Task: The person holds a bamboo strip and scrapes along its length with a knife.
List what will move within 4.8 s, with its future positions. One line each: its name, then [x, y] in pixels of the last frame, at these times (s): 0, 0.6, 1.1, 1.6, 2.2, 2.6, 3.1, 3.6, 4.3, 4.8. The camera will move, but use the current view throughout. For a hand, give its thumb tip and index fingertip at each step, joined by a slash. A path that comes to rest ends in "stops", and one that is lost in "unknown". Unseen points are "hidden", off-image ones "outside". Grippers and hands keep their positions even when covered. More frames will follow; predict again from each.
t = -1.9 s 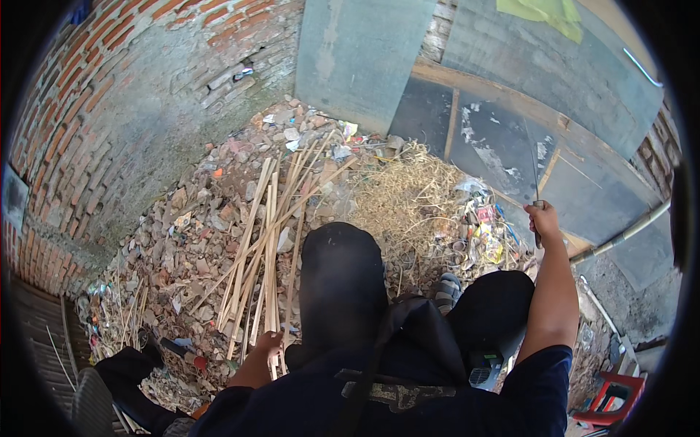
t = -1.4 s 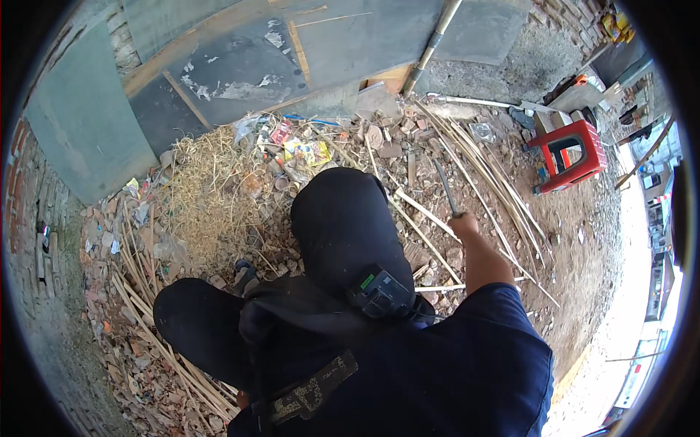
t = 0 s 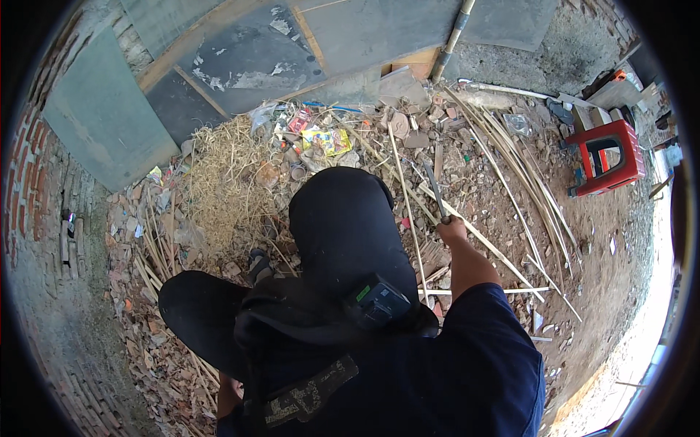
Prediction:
long knife with wooden handle: [437, 194] [432, 187] [434, 187] [431, 196] [445, 220] [442, 179] [416, 56] [178, 31] [135, 212] [157, 141]
long pale bamboo strip: [481, 238] [481, 238] [481, 238] [475, 244] [459, 246] [460, 215] [443, 120] [136, 134] [74, 277] [100, 280]
left hand: [235, 351]/[237, 354] [230, 368]/[231, 370] [228, 369]/[229, 368] [233, 371]/[234, 369] [246, 360]/[250, 363] [209, 347]/[215, 345] [154, 310]/[159, 308] [129, 289]/[123, 283] [121, 231]/[121, 220] [77, 301]/[77, 291]
right hand: [440, 224]/[445, 222] [438, 214]/[446, 209] [437, 213]/[447, 211] [434, 221]/[443, 224] [445, 237]/[453, 232] [457, 219]/[461, 213] [443, 124]/[448, 117] [225, 104]/[221, 84] [198, 218]/[179, 203] [220, 168]/[205, 156]

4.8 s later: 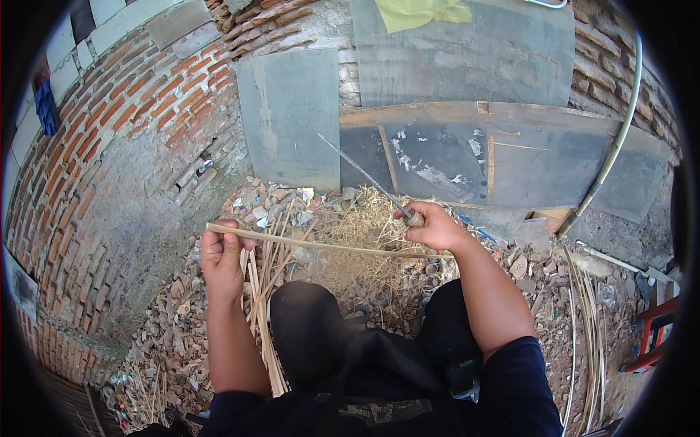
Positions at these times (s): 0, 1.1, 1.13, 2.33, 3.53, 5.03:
long knife with wooden handle: [372, 182] [363, 190] [366, 188] [373, 170] [339, 220] [326, 274]
long pale bamboo strip: [334, 248] [338, 246] [340, 246] [364, 212] [348, 219] [354, 236]
left hand: [230, 231]/[234, 225] [169, 298]/[170, 284] [172, 302]/[174, 287] [273, 330]/[265, 342] [276, 338]/[277, 351] [278, 346]/[279, 360]
right hand: [410, 235]/[400, 218] [396, 237]/[394, 227] [397, 236]/[395, 225] [407, 222]/[405, 200] [387, 242]/[388, 230] [380, 274]/[378, 261]

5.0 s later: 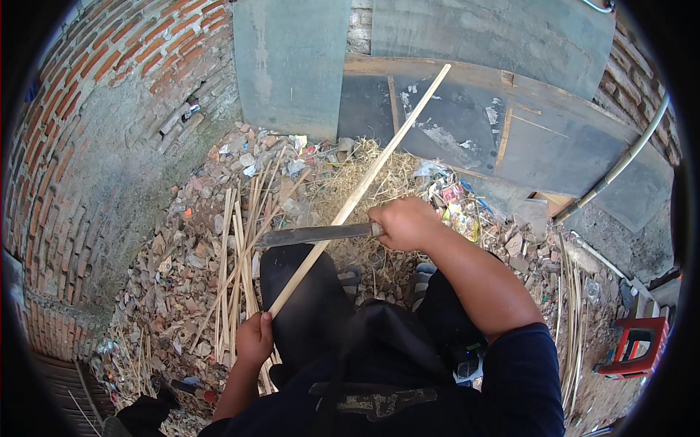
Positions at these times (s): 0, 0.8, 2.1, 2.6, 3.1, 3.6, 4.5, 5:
long knife with wooden handle: [325, 233] [333, 217] [329, 215] [322, 214] [315, 232] [333, 191] [328, 229] [338, 193]
long pale bamboo strip: [359, 191] [351, 196] [350, 199] [345, 198] [348, 200] [343, 195] [358, 201] [346, 198]
left hand: [267, 312]/[267, 327] [271, 320]/[271, 334] [276, 325]/[270, 336] [275, 323]/[269, 332] [274, 323]/[269, 330] [276, 323]/[269, 328] [275, 321]/[268, 328] [276, 317]/[270, 324]
right hand: [385, 237]/[384, 222] [397, 228]/[396, 216] [390, 225]/[389, 212] [382, 228]/[380, 215] [377, 232]/[376, 219] [391, 205]/[389, 197] [392, 221]/[391, 211] [396, 206]/[396, 197]

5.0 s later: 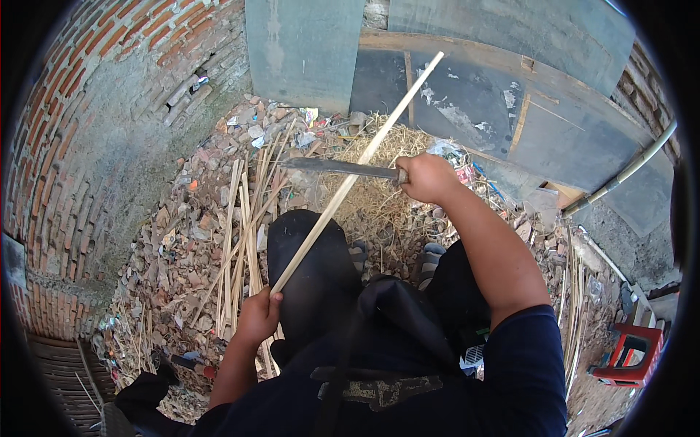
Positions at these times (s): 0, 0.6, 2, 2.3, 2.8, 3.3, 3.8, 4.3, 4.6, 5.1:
long knife with wooden handle: [347, 167] [335, 177] [372, 136] [354, 150] [335, 186] [386, 130] [365, 151] [346, 175] [387, 132] [395, 122]
long pale bamboo strip: [355, 173] [356, 162] [360, 166] [357, 163] [362, 165] [366, 171] [363, 172] [368, 183] [369, 172] [369, 172]
right hand: [407, 183]/[407, 174] [399, 191]/[398, 181] [420, 169]/[423, 159] [412, 178]/[411, 169] [399, 197]/[397, 185] [430, 165]/[429, 157] [419, 180]/[417, 172] [409, 189]/[405, 182] [432, 168]/[434, 160] [437, 162]/[439, 155]

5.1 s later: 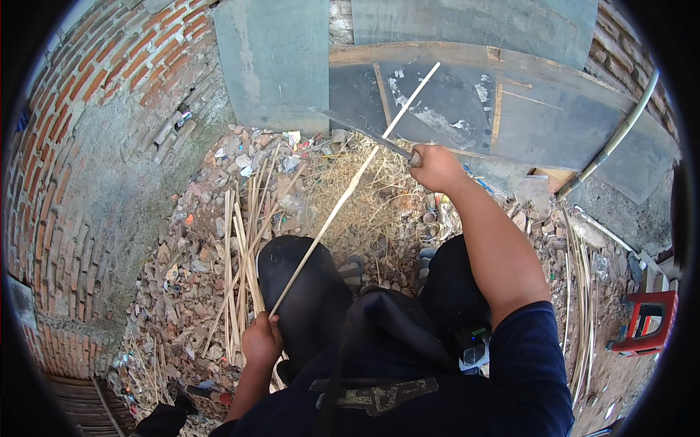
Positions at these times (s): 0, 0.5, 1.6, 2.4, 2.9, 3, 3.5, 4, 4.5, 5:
long knife with wooden handle: [370, 134] [325, 188] [323, 185] stops
long pale bamboo strip: [352, 187] [352, 177] [352, 176] [350, 174] stops
right hand: [416, 169]/[418, 161] [388, 201]/[389, 186] [386, 203]/[387, 190] [384, 203]/[385, 191] stops

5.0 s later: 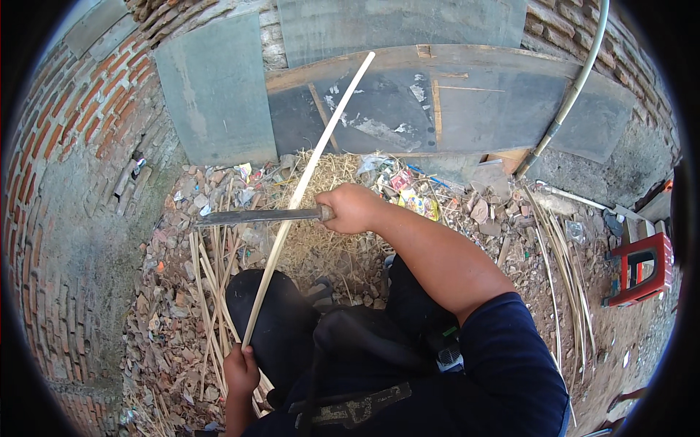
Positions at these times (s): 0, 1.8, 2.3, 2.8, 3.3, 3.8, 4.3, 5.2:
long knife with wooden handle: [267, 215] [289, 177] [288, 178] [288, 176] [287, 176] [285, 175] [285, 176] [283, 208]
left hand: [248, 345]/[247, 355] [253, 348]/[252, 357] [252, 348]/[253, 359] [251, 348]/[253, 357] [250, 348]/[252, 361] [251, 347]/[253, 357] [251, 346]/[253, 359] [257, 363]/[257, 373]
right hand: [328, 224]/[330, 212] [339, 204]/[344, 194] [335, 205]/[341, 195] [338, 204]/[343, 195] [336, 204]/[342, 195] [336, 203]/[340, 195] [335, 205]/[340, 196] [347, 212]/[344, 200]

